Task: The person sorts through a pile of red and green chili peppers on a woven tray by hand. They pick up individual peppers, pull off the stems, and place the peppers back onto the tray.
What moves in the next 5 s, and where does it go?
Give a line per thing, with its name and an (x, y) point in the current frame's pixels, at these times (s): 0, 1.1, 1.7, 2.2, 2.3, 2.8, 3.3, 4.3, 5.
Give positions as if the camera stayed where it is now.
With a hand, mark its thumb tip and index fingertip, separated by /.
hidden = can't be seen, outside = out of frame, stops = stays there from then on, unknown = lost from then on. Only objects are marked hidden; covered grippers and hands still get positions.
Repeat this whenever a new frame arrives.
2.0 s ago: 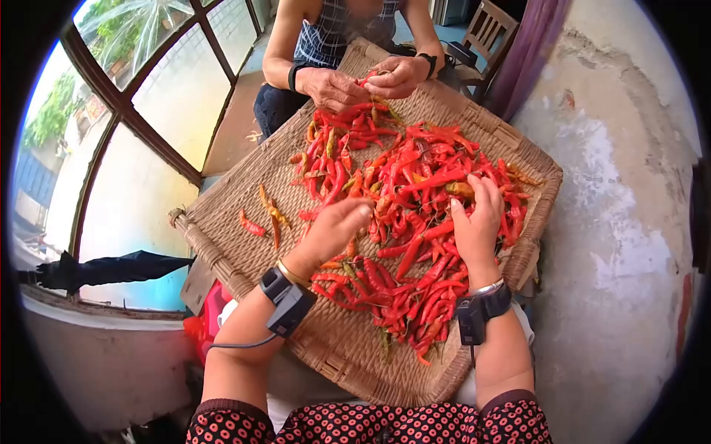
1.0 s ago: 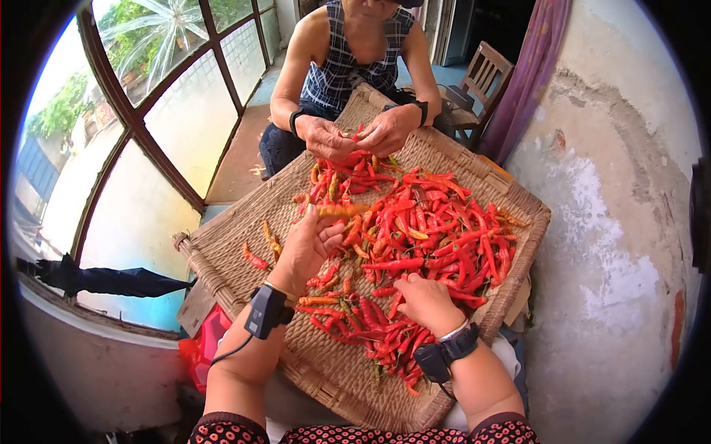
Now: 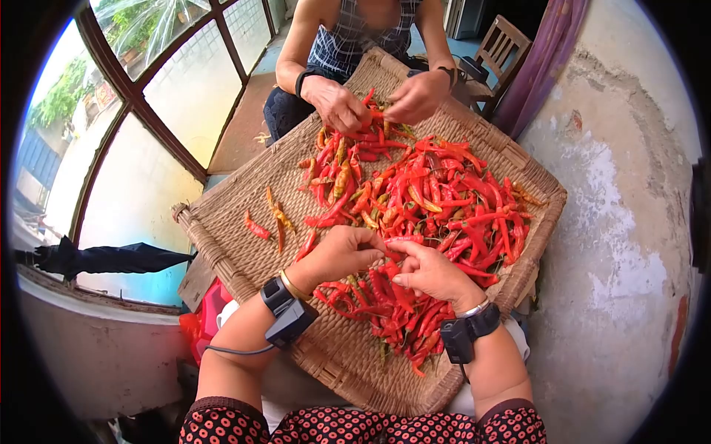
long red chili pepper: (402, 241) (357, 198) hidden hidden hidden hidden hidden hidden hidden
left hand: (381, 255)/(382, 252) (330, 183)/(332, 180) (366, 257)/(365, 250) (383, 251)/(385, 235) (384, 266)/(385, 251) (369, 238)/(370, 220) (378, 281)/(387, 262) (363, 286)/(370, 277) (356, 213)/(357, 209)
right hand: (395, 278)/(390, 247) (415, 248)/(419, 251) (406, 247)/(402, 245) (405, 259)/(398, 246) (403, 260)/(395, 247) (395, 299)/(395, 278) (390, 293)/(391, 280) (391, 302)/(396, 290) (444, 238)/(451, 227)

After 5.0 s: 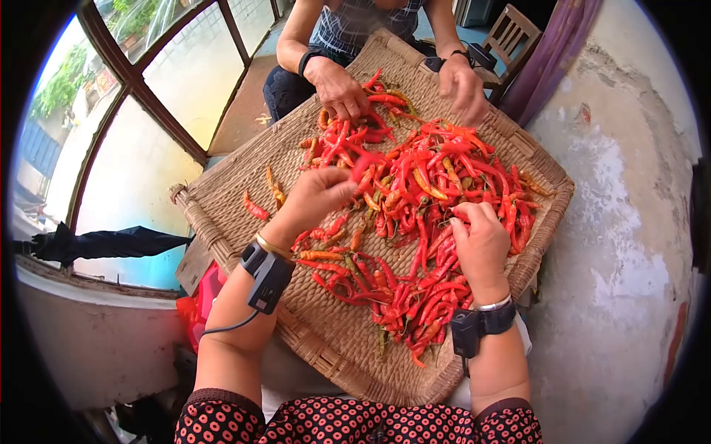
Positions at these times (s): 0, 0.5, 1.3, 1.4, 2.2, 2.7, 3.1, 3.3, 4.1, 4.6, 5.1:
plump red chili pepper: hidden hidden hidden hidden hidden hidden hidden hidden (389, 237) (404, 210) hidden
left hand: (359, 193)/(360, 189) (404, 257)/(407, 236) (391, 230)/(397, 224) (398, 248)/(403, 241) (387, 208)/(390, 196) (424, 214)/(438, 179) (388, 246)/(403, 234) (399, 262)/(409, 243) (400, 251)/(410, 229) (369, 184)/(372, 193) (388, 247)/(387, 236)
right hand: (450, 223)/(458, 212) (423, 229)/(427, 224) (403, 256)/(405, 248) (398, 250)/(395, 246) (422, 230)/(429, 216) (419, 263)/(419, 249) (436, 255)/(441, 239) (428, 252)/(430, 234) (423, 229)/(418, 219) (427, 224)/(423, 210) (409, 238)/(407, 227)

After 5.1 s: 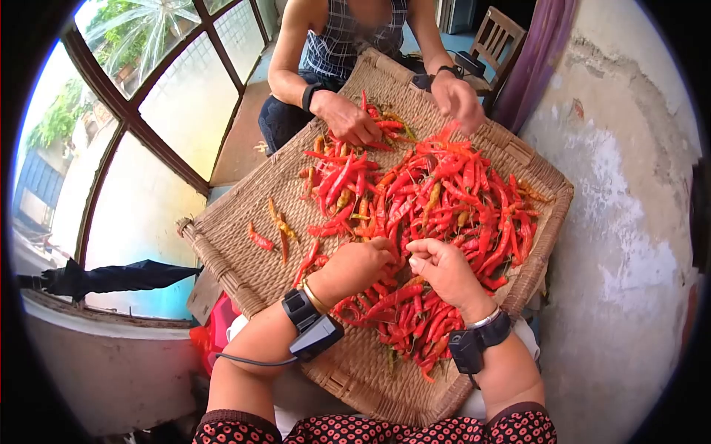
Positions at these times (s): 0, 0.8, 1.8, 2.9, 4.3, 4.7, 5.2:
left hand: (391, 270)/(389, 259) (356, 207)/(360, 191) (339, 191)/(335, 177) (386, 264)/(387, 220) (343, 183)/(331, 150) (385, 262)/(388, 238) (403, 259)/(405, 258)
right hand: (410, 261)/(407, 250) (413, 305)/(414, 293) (421, 299)/(418, 287) (412, 268)/(416, 244) (400, 279)/(398, 268) (399, 284)/(400, 258) (399, 265)/(396, 253)

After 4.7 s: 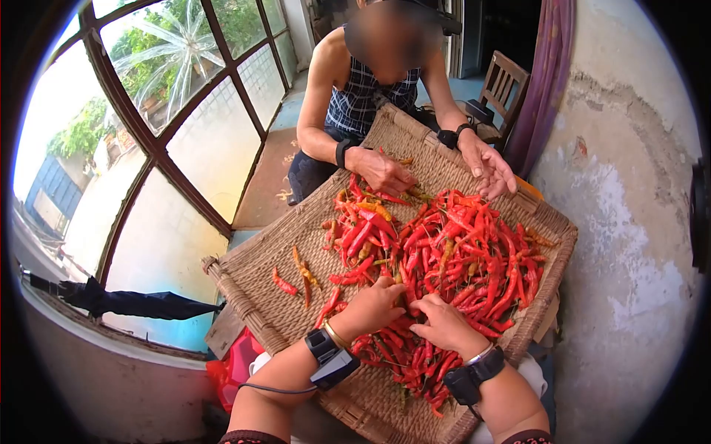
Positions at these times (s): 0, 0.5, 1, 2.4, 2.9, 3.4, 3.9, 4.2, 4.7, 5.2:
orange-red chili pepper: hidden hidden hidden (422, 326) (402, 325) hidden hidden hidden hidden hidden
small green chili pepper: hidden hidden hidden hidden hidden hidden (437, 297) (435, 300) (414, 319) (342, 245)
left hand: (401, 309)/(404, 288) (417, 307)/(419, 305) (413, 305)/(419, 310) (413, 302)/(412, 301) (400, 292)/(397, 300) (412, 326)/(412, 314) (379, 316)/(384, 310) (341, 245)/(342, 237) (402, 320)/(418, 298) (372, 277)/(366, 272)
right hand: (413, 328)/(414, 306) (413, 312)/(410, 301) (425, 306)/(423, 301) (414, 314)/(409, 296) (422, 307)/(417, 300) (424, 303)/(419, 296) (434, 300)/(427, 286) (431, 304)/(423, 288) (411, 327)/(415, 284) (418, 310)/(413, 297)

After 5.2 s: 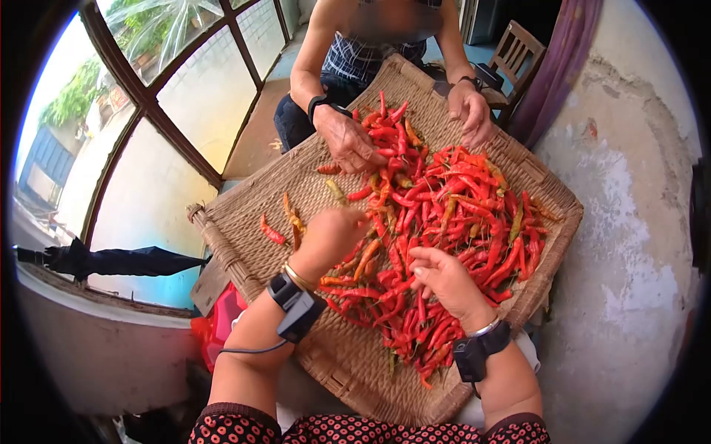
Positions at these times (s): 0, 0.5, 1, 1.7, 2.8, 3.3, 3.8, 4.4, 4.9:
short green chili pepper: hidden hidden hidden hidden hidden hidden (429, 267) (429, 267) (421, 280)
left hand: (367, 229)/(361, 223) (375, 240)/(370, 244) (387, 253)/(395, 238) (361, 257)/(359, 254) (363, 213)/(359, 201) (410, 265)/(414, 258) (349, 191)/(350, 185) (394, 276)/(403, 247) (392, 277)/(387, 269)
right hand: (416, 270)/(410, 254) (406, 281)/(403, 264) (405, 303)/(400, 279) (428, 270)/(412, 259) (420, 267)/(415, 247) (414, 272)/(409, 241) (437, 261)/(443, 230) (453, 275)/(458, 241) (430, 292)/(427, 278)

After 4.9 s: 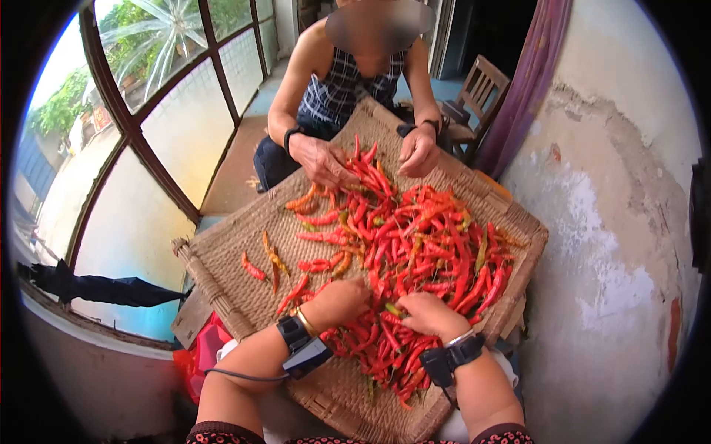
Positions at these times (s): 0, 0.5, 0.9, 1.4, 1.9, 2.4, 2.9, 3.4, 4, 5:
short green chili pepper: (393, 310) (394, 307) (394, 303) (334, 228) (334, 228) (334, 228) (334, 228) hidden hidden hidden
thick red chili pepper: hidden hidden hidden hidden hidden (389, 281) (402, 286) (383, 301) hidden hidden
left hand: (367, 308)/(361, 301) (394, 320)/(394, 309) (388, 315)/(382, 310) (342, 252)/(341, 239) (375, 304)/(377, 289) (389, 304)/(388, 295) (362, 282)/(362, 290) (382, 305)/(390, 284) (360, 279)/(358, 265) (325, 234)/(317, 216)
right hand: (403, 320)/(399, 308) (403, 301)/(395, 295) (411, 288)/(407, 283) (448, 266)/(447, 260) (444, 264)/(455, 244) (397, 301)/(406, 292) (405, 296)/(410, 293) (392, 313)/(388, 305) (394, 309)/(394, 291) (395, 302)/(392, 286)

